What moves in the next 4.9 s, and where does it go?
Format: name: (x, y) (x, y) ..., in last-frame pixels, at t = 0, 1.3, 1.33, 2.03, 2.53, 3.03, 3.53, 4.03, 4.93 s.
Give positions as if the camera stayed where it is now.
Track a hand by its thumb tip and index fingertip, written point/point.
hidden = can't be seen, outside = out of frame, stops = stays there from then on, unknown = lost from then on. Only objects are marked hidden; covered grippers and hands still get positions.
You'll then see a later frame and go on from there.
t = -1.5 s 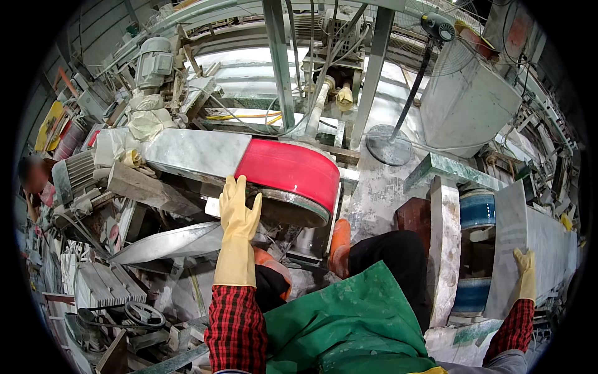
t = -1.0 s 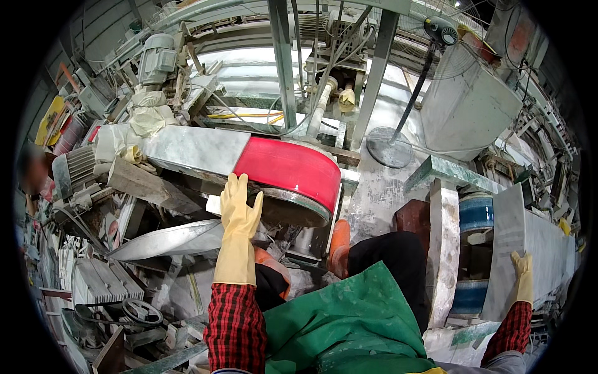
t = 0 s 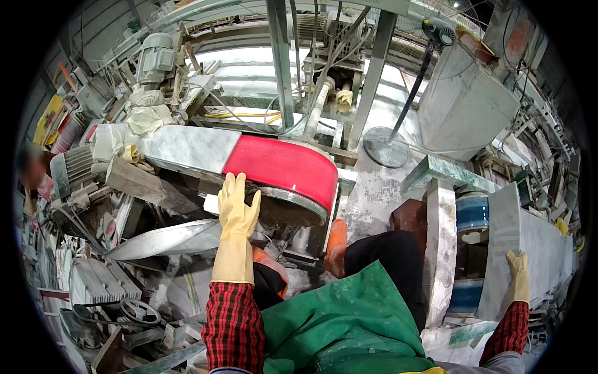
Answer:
white-grey marble tile: (505, 250) (304, 163) (306, 164) (295, 165) (291, 169) (283, 165) (275, 164) (274, 162) (270, 161)
left hand: (256, 194)/(241, 175) (282, 170)/(293, 166) (280, 171)/(290, 167) (265, 175)/(279, 165) (238, 190)/(256, 192) (265, 185)/(252, 166) stops
right hand: (509, 252)/(511, 251) (410, 155)/(427, 124) (410, 158)/(424, 134) (378, 166)/(378, 173) (369, 173)/(362, 173) (359, 172)/(355, 172) (355, 185)/(359, 176) (352, 191)/(354, 178) (342, 193)/(348, 177)

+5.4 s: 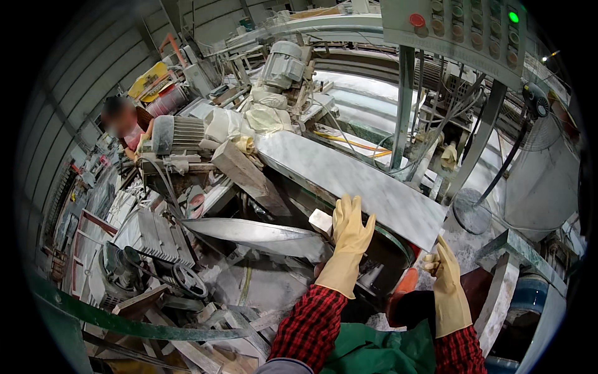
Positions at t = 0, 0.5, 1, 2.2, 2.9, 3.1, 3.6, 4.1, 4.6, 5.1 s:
white-grey marble tile: (377, 194) (373, 191) (372, 191) (362, 187) (357, 183) (354, 183) (350, 179) (347, 177) (344, 174) (340, 172)
right hand: (440, 245)/(437, 236) (433, 246)/(429, 236) (431, 249)/(427, 238) (478, 242)/(472, 236) (475, 241)/(469, 236) stops

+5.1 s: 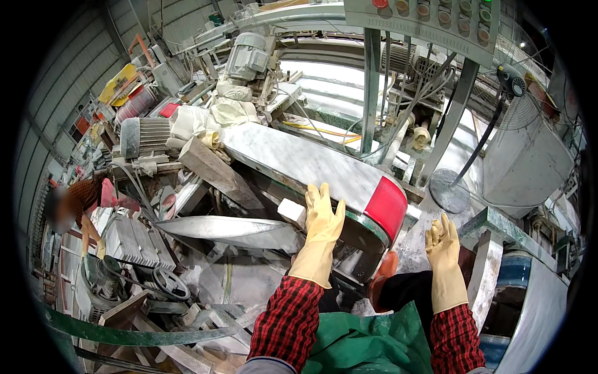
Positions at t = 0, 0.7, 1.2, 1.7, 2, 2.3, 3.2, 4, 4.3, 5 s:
white-grey marble tile: (307, 160) (302, 158) (298, 157) (295, 156) (293, 155) (291, 154) (286, 152) (282, 151) (281, 151) (277, 150)

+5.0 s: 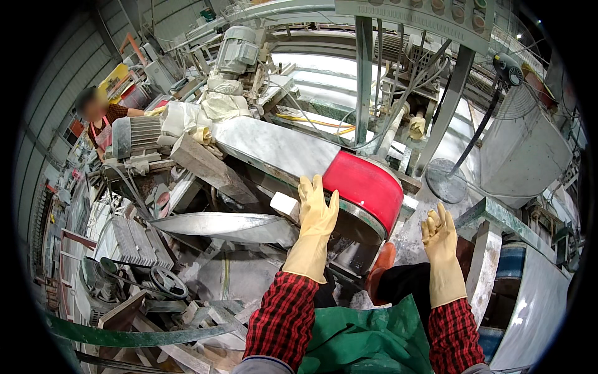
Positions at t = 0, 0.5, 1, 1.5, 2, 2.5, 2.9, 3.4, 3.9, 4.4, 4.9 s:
white-grey marble tile: (268, 143) (266, 142) (264, 140) (264, 140) (281, 142) (280, 141) (274, 141) (252, 134) stops
white-grey marble tile: (524, 308) (524, 308) (524, 308) (524, 308) (534, 304) (542, 301) (538, 300) (483, 216) (382, 170) (372, 172) (370, 175)
left hand: (335, 193)/(317, 176) (336, 194)/(318, 177) (335, 194)/(316, 177) (332, 195)/(315, 178) (323, 193)/(311, 176) (322, 191)/(311, 175) (330, 190)/(320, 173) (446, 204)/(444, 205) (340, 177)/(353, 172) (334, 177)/(350, 172) (336, 197)/(349, 202)
right hand: (448, 212)/(440, 205) (448, 212)/(440, 205) (448, 212)/(440, 205) (469, 218)/(467, 210) (505, 318)/(525, 306) (535, 318)/(538, 316) (530, 315)/(535, 314) (472, 239)/(469, 225) (466, 193)/(466, 185) (444, 201)/(437, 199) (437, 204)/(431, 199)

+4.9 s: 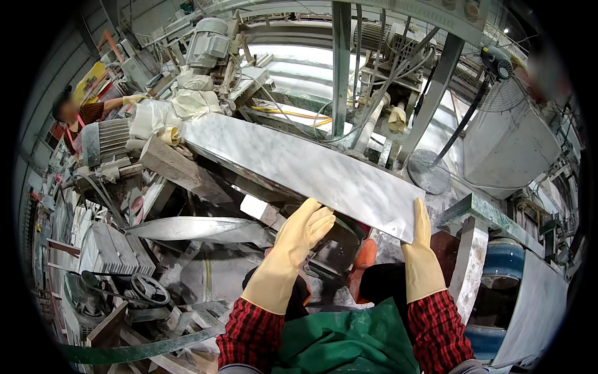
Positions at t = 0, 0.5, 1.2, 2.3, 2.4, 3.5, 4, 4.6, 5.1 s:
white-grey marble tile: (342, 183) (337, 183) (333, 183) (319, 179) (319, 180) (308, 176) (304, 172) (298, 171) (293, 172)
left hand: (309, 200)/(324, 204) (305, 192)/(292, 171) (301, 191)/(288, 172) (302, 194)/(289, 176) (302, 194)/(289, 176) (298, 193)/(284, 175) (303, 196)/(284, 176) (317, 204)/(296, 176) (364, 228)/(363, 190)
right hand: (420, 203)/(413, 197) (421, 201)/(413, 197) (414, 216)/(408, 231) (398, 217)/(390, 213) (399, 216)/(389, 215) (392, 227)/(383, 214) (386, 224)/(377, 227) (381, 223)/(369, 226) (375, 226)/(362, 223)

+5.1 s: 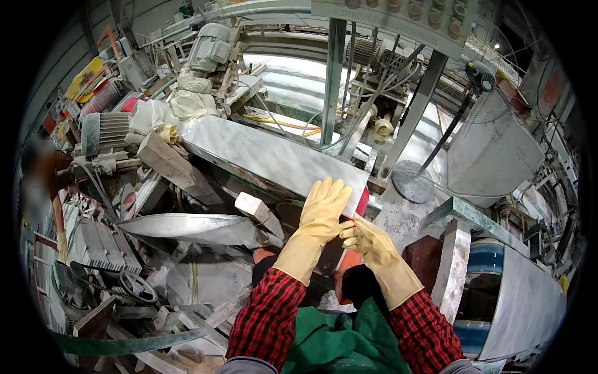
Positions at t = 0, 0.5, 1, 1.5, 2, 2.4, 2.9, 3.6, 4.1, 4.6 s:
white-grey marble tile: (288, 165) (279, 163) (280, 160) (274, 157) (272, 155) (267, 154) (264, 153) (259, 151) (255, 150) (253, 150)
left hand: (351, 225)/(350, 189) (345, 215)/(345, 186) (349, 211)/(350, 184) (344, 207)/(344, 182) (340, 204)/(337, 180) (336, 203)/(331, 177) (331, 199)/(325, 176) (324, 196)/(318, 174) (318, 190)/(315, 172) (325, 195)/(319, 177)
right hand: (360, 222)/(349, 220) (432, 218)/(428, 211) (486, 312)/(504, 305) (483, 315)/(503, 304) stops

